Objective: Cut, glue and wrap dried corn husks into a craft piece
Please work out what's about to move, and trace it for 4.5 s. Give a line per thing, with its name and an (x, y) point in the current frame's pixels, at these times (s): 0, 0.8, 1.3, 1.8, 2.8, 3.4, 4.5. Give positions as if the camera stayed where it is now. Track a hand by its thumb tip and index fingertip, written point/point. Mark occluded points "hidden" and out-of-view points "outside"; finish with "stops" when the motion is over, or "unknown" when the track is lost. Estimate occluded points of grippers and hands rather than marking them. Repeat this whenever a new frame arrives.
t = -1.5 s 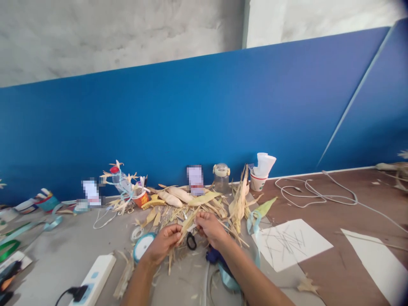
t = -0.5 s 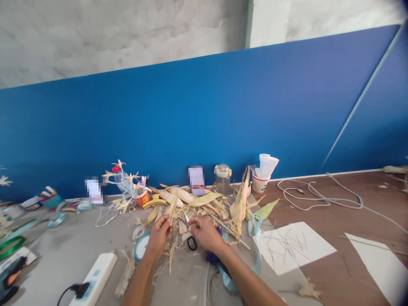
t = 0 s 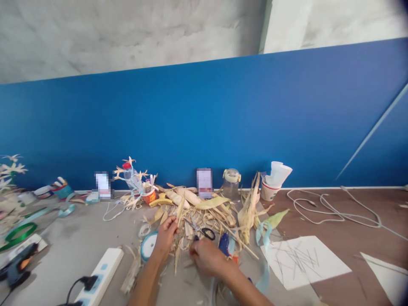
black-handled scissors: (199, 232) (196, 236) (195, 236) (200, 231) (193, 226) (196, 235) (196, 235)
dried corn husk strip: (180, 210) (183, 212) (186, 213) (185, 212) (183, 209) (180, 208) (187, 223)
right hand: (197, 257)/(190, 256) (202, 241)/(200, 232) (201, 241)/(199, 232) (203, 233)/(199, 227) (195, 223)/(194, 227) (195, 240)/(190, 232) (200, 239)/(189, 234)

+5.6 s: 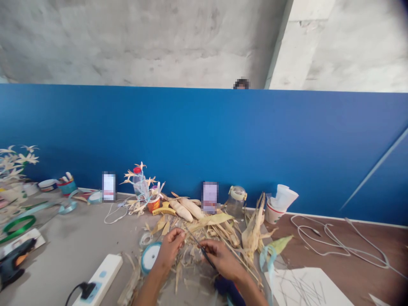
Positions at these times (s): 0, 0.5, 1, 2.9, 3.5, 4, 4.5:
black-handled scissors: (203, 250) (206, 249) (208, 237) (211, 236) (206, 239) (206, 239) (215, 232)
dried corn husk strip: (191, 237) (193, 238) (197, 243) (201, 241) (198, 243) (194, 239) (210, 239)
left hand: (186, 231)/(183, 239) (184, 230)/(182, 238) (198, 240)/(194, 245) (199, 242)/(198, 243) (193, 236)/(192, 242) (188, 231)/(186, 232) (178, 232)/(180, 226)
right hand: (203, 256)/(196, 255) (205, 253)/(200, 250) (200, 240)/(204, 228) (204, 236)/(207, 227) (199, 242)/(202, 230) (199, 242)/(201, 230) (211, 235)/(211, 225)

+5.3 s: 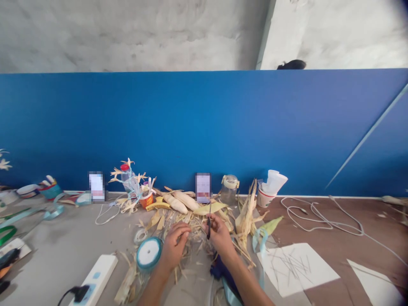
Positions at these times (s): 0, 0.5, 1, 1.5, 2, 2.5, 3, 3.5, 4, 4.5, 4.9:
black-handled scissors: (209, 221) (211, 222) (210, 221) (202, 227) (203, 228) (201, 230) (201, 230) (203, 228) (193, 238) (187, 241) (186, 241)
dried corn husk strip: (204, 228) (206, 227) (202, 234) (193, 234) (197, 237) (196, 238) (194, 235) (197, 236) (186, 232) (182, 231) (181, 231)
left hand: (187, 231)/(192, 232) (182, 232)/(188, 225) (199, 241)/(202, 237) (185, 234)/(189, 235) (194, 235)/(194, 236) (197, 235)/(195, 242) (192, 229)/(193, 242) (196, 235)/(193, 242) (184, 225)/(184, 232) stops
right hand: (202, 225)/(205, 216) (204, 224)/(208, 217) (203, 225)/(207, 217) (195, 231)/(199, 222) (195, 231)/(201, 220) (194, 236)/(198, 222) (193, 236)/(198, 222) (196, 231)/(202, 221) (190, 244)/(187, 231) (190, 252)/(183, 240) (189, 255)/(183, 242)

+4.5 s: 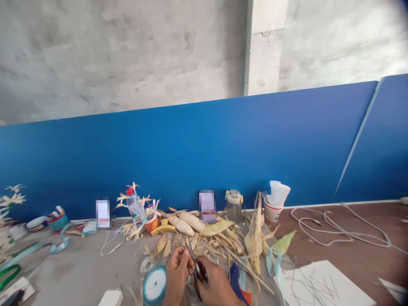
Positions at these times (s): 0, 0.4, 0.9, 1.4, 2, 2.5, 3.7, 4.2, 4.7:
black-handled scissors: (196, 267) (195, 267) (195, 269) (195, 268) (195, 268) (195, 270) (200, 265) (211, 251) (209, 249)
dried corn husk strip: (189, 255) (189, 255) (188, 255) (190, 256) (189, 255) (189, 255) (193, 254) (198, 252) (201, 257)
left hand: (191, 248)/(190, 255) (189, 248)/(188, 255) (189, 248)/(189, 254) (190, 248)/(189, 256) (189, 247)/(189, 255) (189, 247)/(188, 254) (191, 249)/(188, 254) (197, 254)/(196, 260) (199, 253)/(199, 264)
right hand: (200, 281)/(192, 267) (200, 284)/(192, 269) (198, 284)/(189, 267) (197, 284)/(189, 267) (198, 283)/(189, 264) (198, 282)/(189, 267) (195, 273)/(192, 261) (206, 256)/(205, 238) (205, 257)/(205, 242)

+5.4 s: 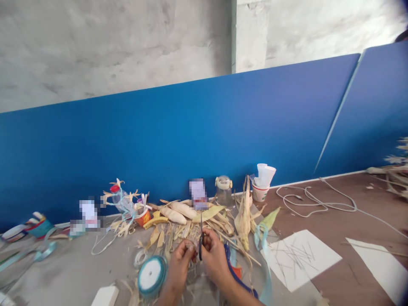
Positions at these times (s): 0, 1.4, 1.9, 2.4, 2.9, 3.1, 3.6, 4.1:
black-handled scissors: hidden (188, 256) (187, 256) (188, 257) (188, 257) (188, 258) (188, 261) (188, 265)
dried corn husk strip: (196, 246) hidden hidden (182, 245) (181, 245) (181, 245) (176, 243) (172, 242)

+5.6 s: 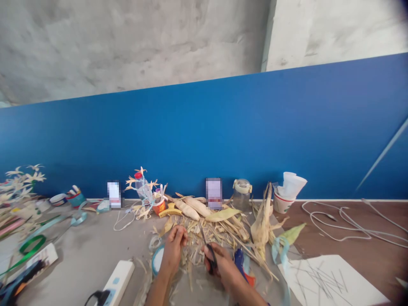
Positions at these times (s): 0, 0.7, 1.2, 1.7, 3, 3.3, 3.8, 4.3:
black-handled scissors: (208, 249) (218, 234) (221, 233) (208, 246) (202, 251) stops
dried corn husk strip: (185, 233) (204, 240) (211, 243) (200, 240) (199, 242) (199, 242) (199, 239) hidden
left hand: (183, 226)/(185, 235) (199, 234)/(197, 236) (209, 242)/(207, 247) (198, 233)/(197, 237) stops
right hand: (203, 247)/(203, 254) (207, 242)/(213, 228) (214, 235)/(217, 227) (207, 251)/(204, 237) (204, 261)/(198, 247) (205, 261)/(198, 247) (204, 259)/(199, 249) (205, 263)/(200, 251)

